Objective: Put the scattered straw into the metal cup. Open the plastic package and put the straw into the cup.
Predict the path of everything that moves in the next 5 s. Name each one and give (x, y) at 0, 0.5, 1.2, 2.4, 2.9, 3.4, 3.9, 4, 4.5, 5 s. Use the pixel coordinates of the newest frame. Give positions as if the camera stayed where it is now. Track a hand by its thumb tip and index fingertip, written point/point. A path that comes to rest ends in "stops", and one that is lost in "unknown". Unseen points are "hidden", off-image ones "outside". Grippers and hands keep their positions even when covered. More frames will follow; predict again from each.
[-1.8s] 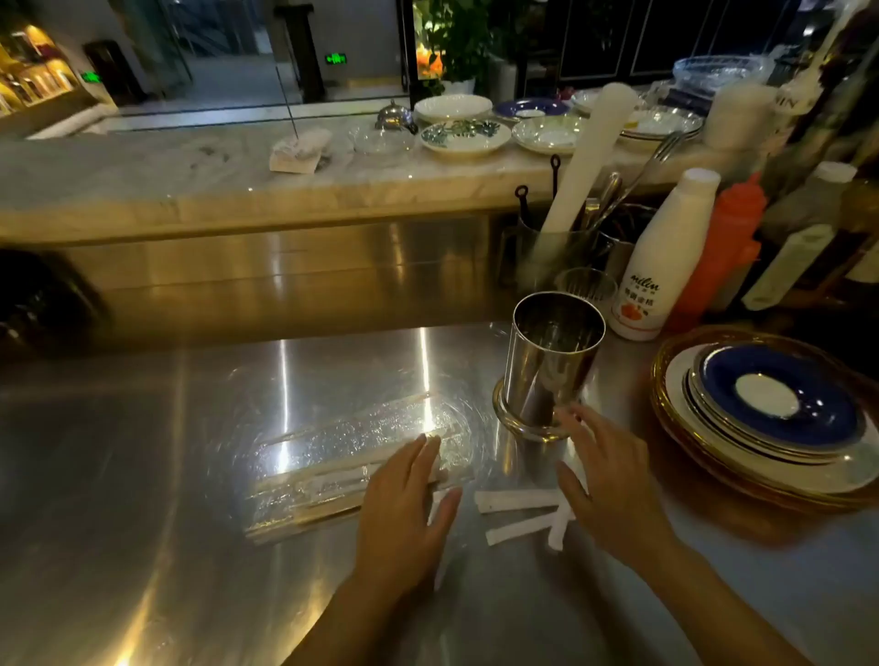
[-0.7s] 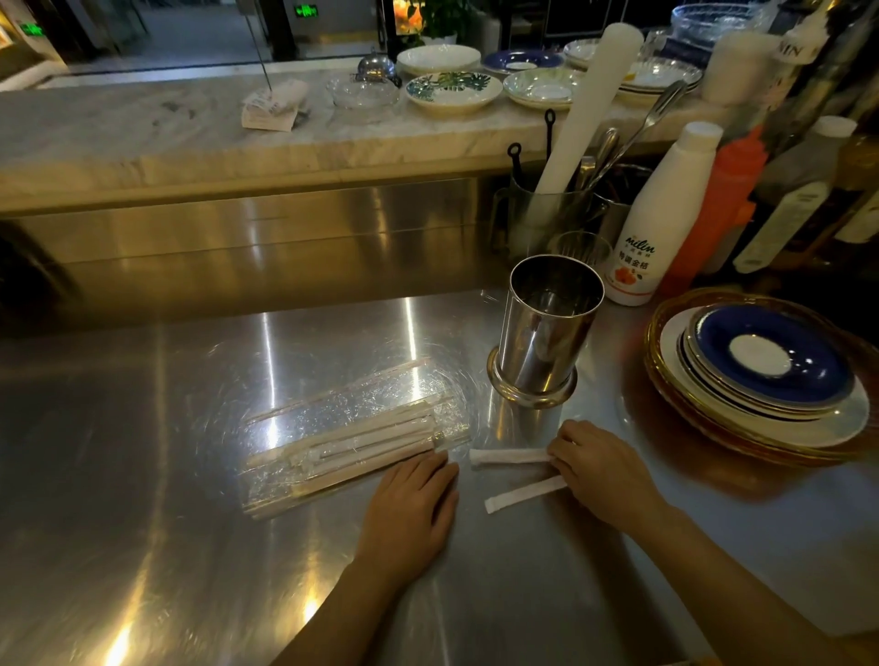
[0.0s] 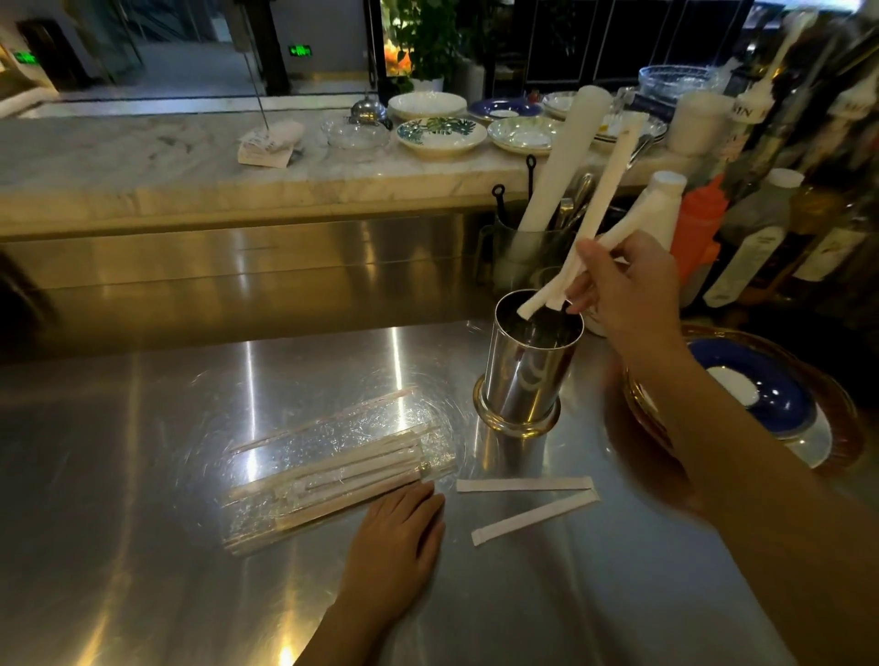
first pair of white paper-wrapped straws: (584, 247) (513, 307) (515, 323) (515, 323) (515, 323) hidden hidden hidden hidden hidden
second pair of white paper-wrapped straws: (532, 500) (532, 500) (532, 500) (563, 293) (536, 304) (522, 320) stops
left hand: (442, 524)/(444, 502) (441, 532)/(445, 507) (441, 521)/(443, 504) (440, 523)/(444, 506) (441, 528)/(445, 505) (439, 520)/(444, 508) (347, 473)/(340, 446) (338, 475)/(324, 438) (335, 491)/(331, 447) (326, 512)/(340, 485)
right hand: (587, 238)/(583, 245) (515, 324)/(517, 327) (493, 413)/(487, 401) (544, 285)/(545, 279) (534, 320)/(538, 315) (503, 278)/(505, 274) (378, 414)/(376, 394) (371, 441)/(365, 410) (378, 485)/(372, 450) (405, 489)/(389, 464)

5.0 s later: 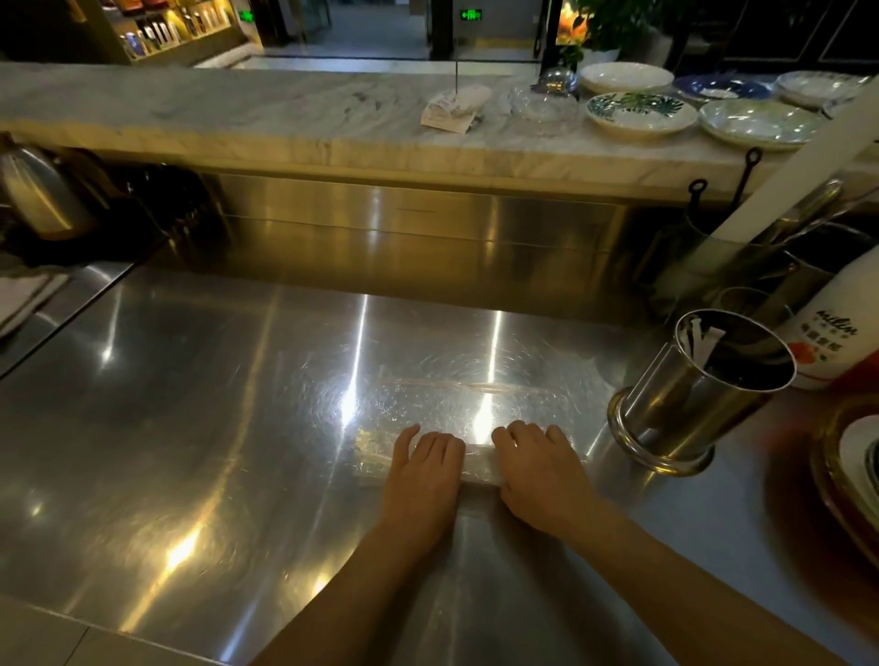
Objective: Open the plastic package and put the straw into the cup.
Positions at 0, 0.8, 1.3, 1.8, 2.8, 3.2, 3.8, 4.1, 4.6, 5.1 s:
bundle of white wrapped straws: (467, 464) (476, 512) (468, 505) (482, 531) (490, 533) (492, 547) (486, 586) (489, 588) (483, 576) (516, 583)
clear plastic package: (464, 434) (471, 451) (468, 442) (478, 453) (482, 442) (483, 446) (465, 466) (460, 471) (432, 436) (470, 439)
left hand: (438, 479)/(457, 459) (453, 495)/(468, 456) (472, 537)/(469, 504) (453, 518)/(466, 489) (474, 521)/(491, 466) (469, 550)/(484, 526) (514, 609)/(500, 579) (501, 549)/(494, 542) (582, 398)/(587, 358) (512, 318)/(515, 300)
right hand: (517, 483)/(506, 454) (502, 527)/(497, 481) (505, 537)/(518, 505) (514, 554)/(503, 506) (545, 440)/(586, 427) (537, 450)/(579, 437) (533, 461)/(572, 440) (536, 443)/(529, 443) (529, 417)/(522, 421) (575, 428)/(573, 430)

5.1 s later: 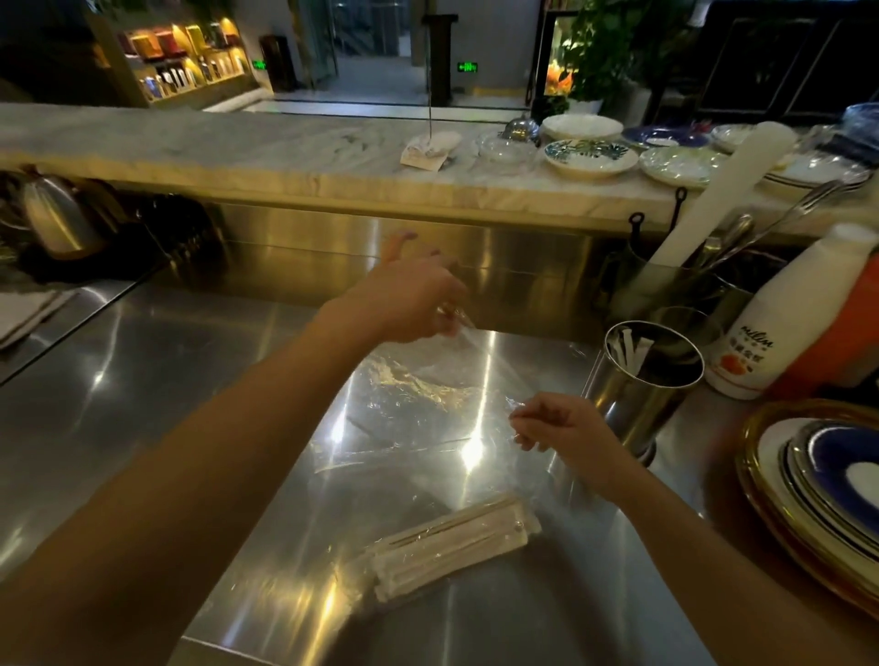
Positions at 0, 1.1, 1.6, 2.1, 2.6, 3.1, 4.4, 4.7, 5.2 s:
bundle of white wrapped straws: (450, 547) (541, 443) (546, 436) (544, 413) (562, 431) (573, 422) (560, 460) (574, 460) (633, 457)
clear plastic package: (426, 433) (425, 362) (430, 379) (443, 364) (455, 377) (488, 383) (518, 379) (532, 375) (597, 331)
left hand: (458, 322)/(462, 308) (318, 222)/(320, 224) (316, 279)/(312, 274) (364, 307)/(352, 235) (499, 338)/(531, 285) (473, 299)/(473, 302) (599, 341)/(593, 331) (620, 321)/(605, 332) (738, 264)/(718, 280)
right hand: (515, 421)/(512, 421) (589, 345)/(582, 345) (595, 352)/(596, 362) (587, 336)/(587, 334) (615, 355)/(607, 345) (679, 335)/(677, 339) (716, 396)/(709, 394) (710, 434)/(703, 424) (741, 505)/(735, 489)

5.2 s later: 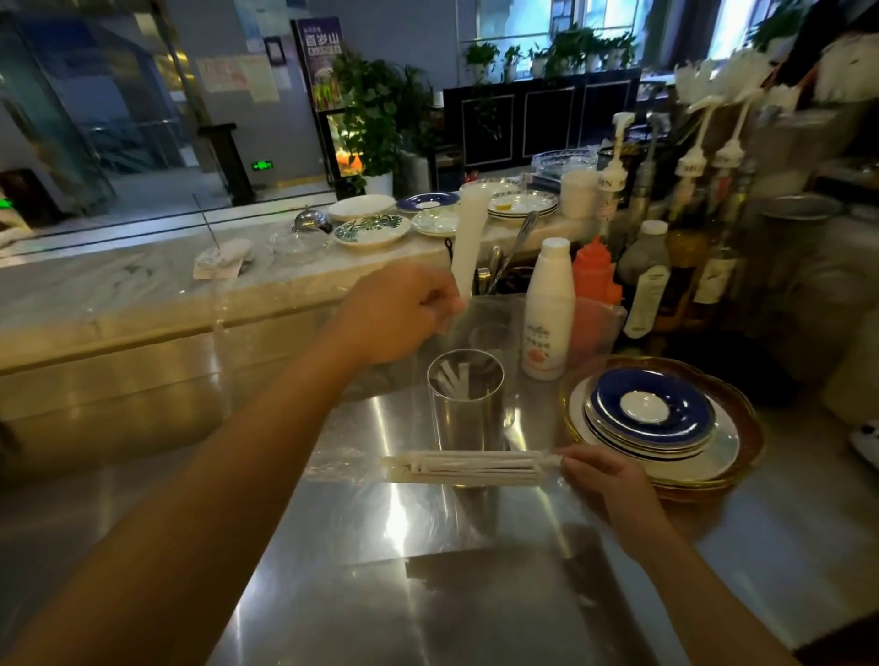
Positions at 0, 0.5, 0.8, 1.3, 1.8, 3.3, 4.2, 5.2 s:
bundle of white wrapped straws: (470, 468) (577, 409) (668, 386) (702, 374) (652, 338) (556, 328) (495, 303) (468, 351)
clear plastic package: (405, 378) (529, 310) (608, 278) (648, 251) (578, 240) (492, 239) (437, 242) (434, 258)
left hand: (463, 298)/(456, 312) (555, 204)/(546, 223) (661, 135)/(648, 154) (643, 133)/(637, 148) (528, 150)/(528, 163) (423, 189)/(431, 197) (335, 231)/(345, 235) (349, 280)/(356, 284)
right hand: (564, 465)/(556, 454) (678, 414)/(677, 409) (799, 391)/(801, 383) (856, 368)/(855, 360) (780, 300)/(781, 293) (672, 267)/(660, 265) (568, 187)/(567, 191) (537, 266)/(533, 266)

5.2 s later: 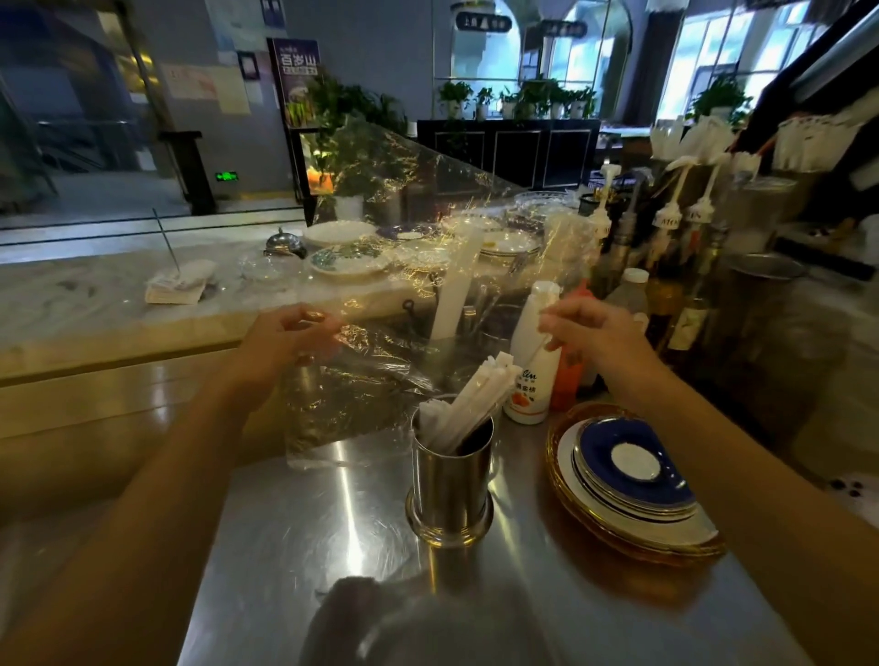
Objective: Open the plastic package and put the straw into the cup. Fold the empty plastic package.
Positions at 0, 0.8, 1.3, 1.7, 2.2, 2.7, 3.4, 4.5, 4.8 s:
bundle of white wrapped straws: (470, 408) (455, 427) (455, 427) (455, 427) (455, 427) (455, 427) (447, 428) (455, 427) (455, 427)
clear plastic package: (433, 302) (405, 275) (393, 246) (390, 230) (413, 267) (382, 413) (309, 548) (322, 599) (312, 620)
left hand: (337, 321)/(343, 323) (296, 306)/(306, 315) (273, 281)/(289, 285) (262, 265)/(281, 272) (277, 255)/(283, 262) (264, 395)/(268, 401) (188, 541)/(194, 547) (205, 600)/(211, 610) (202, 628)/(203, 644)
right hand: (543, 317)/(538, 317) (512, 270)/(512, 272) (517, 231)/(518, 235) (527, 213)/(523, 225) (546, 211)/(548, 244) (491, 369)/(497, 387) (454, 434)/(449, 415) (414, 463)/(411, 451) (392, 554)/(397, 541)

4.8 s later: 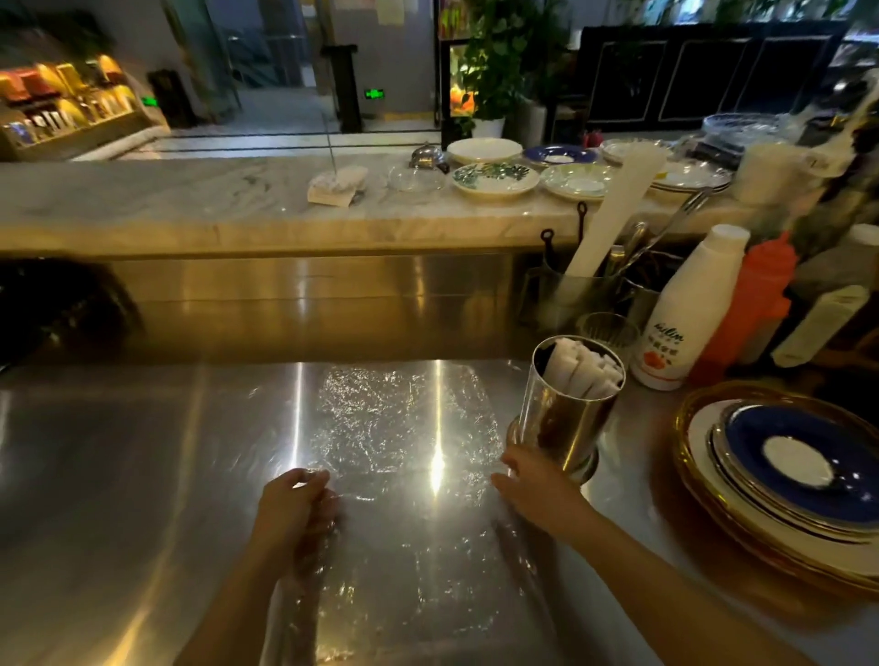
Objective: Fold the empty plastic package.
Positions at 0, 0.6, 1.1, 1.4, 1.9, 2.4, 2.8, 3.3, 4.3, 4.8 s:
clear plastic package: (412, 501) (404, 522) (383, 438) (379, 421) (406, 475) (385, 451) (364, 446) (352, 444) (404, 374) (391, 387)
left hand: (328, 477)/(328, 489) (315, 492)/(314, 493) (269, 454)/(278, 441) (246, 446)/(262, 441) (270, 409)/(291, 427) (269, 420)/(263, 418) (252, 399)/(256, 397) (317, 374)/(323, 373) (342, 391)/(324, 385) (325, 391)/(320, 381)
right hand: (490, 471)/(495, 461) (477, 464)/(477, 469) (478, 417)/(469, 409) (486, 399)/(468, 400) (508, 395)/(488, 405) (476, 420)/(466, 417) (481, 379)/(490, 353) (406, 401)/(402, 389) (467, 361)/(463, 353) (465, 374)/(450, 371)

